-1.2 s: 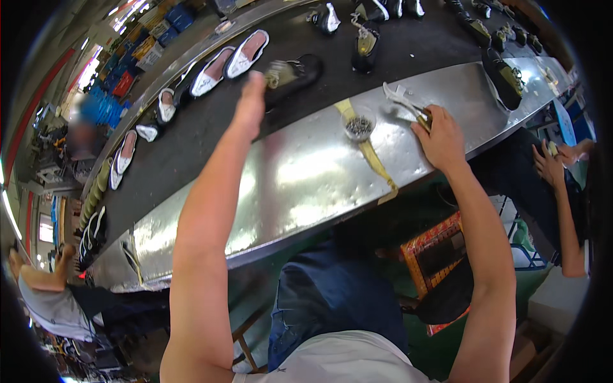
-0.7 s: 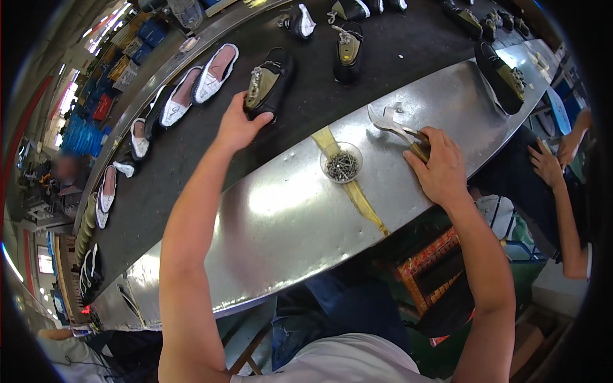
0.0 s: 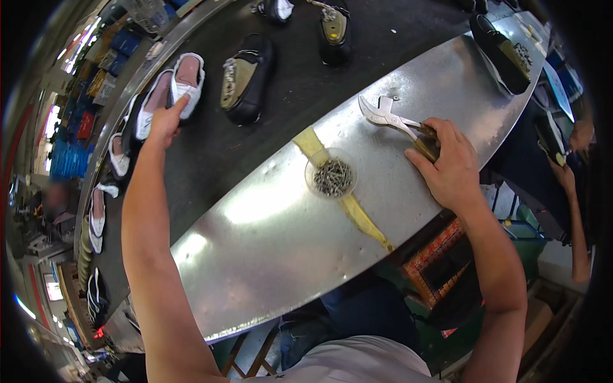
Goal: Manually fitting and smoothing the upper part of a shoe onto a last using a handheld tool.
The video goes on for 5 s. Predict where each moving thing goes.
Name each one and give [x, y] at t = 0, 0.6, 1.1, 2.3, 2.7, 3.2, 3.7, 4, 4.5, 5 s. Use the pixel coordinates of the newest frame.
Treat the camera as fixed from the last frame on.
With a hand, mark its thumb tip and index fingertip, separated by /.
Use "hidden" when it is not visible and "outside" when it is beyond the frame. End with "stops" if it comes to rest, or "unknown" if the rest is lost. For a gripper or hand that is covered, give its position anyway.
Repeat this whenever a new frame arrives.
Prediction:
black shoe on a last with white lining edge and pink insole: [187, 84] [200, 311] [200, 311] [192, 315] [336, 370] outside outside outside [327, 381] outside
metal lasting pliers: [400, 124] [381, 262] [377, 321] [385, 360] [364, 330] [317, 366] outside outside [331, 366] outside
left hand: [186, 99]/[177, 115] [219, 361]/[196, 357] [280, 350]/[281, 349] [193, 316]/[175, 307] outside/[318, 372] outside outside outside/[297, 378] [305, 370]/[298, 358] outside
right hand: [413, 153]/[427, 126] [387, 276]/[398, 257] [391, 329]/[393, 320] [393, 372]/[398, 356] [363, 339]/[349, 338] [320, 382]/[319, 366] outside outside [343, 377]/[342, 366] outside

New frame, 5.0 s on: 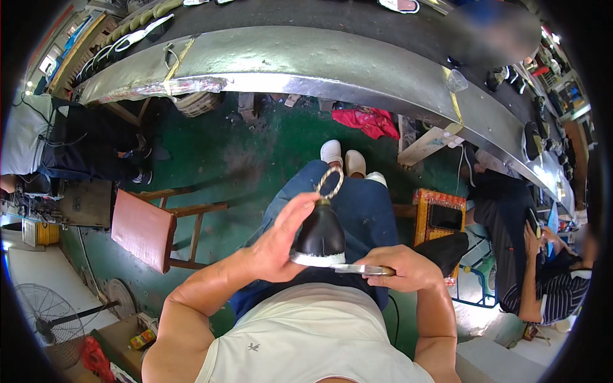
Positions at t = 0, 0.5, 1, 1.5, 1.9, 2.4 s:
black shoe on a last with white lining edge and pink insole: [320, 233] [331, 273] [338, 253] [350, 221] [351, 225] [347, 228]
metal lasting pliers: [362, 270] [373, 243] [360, 232] [399, 203] [378, 249] [362, 240]
left hand: [315, 255]/[318, 206] [327, 291]/[335, 241] [327, 274]/[340, 217] [342, 214]/[344, 202] [347, 250]/[339, 212] [335, 224]/[345, 217]
right hand: [367, 283]/[355, 265] [348, 266]/[349, 245] [344, 277]/[357, 231] [365, 222]/[378, 202] [380, 270]/[378, 259] [377, 258]/[380, 249]

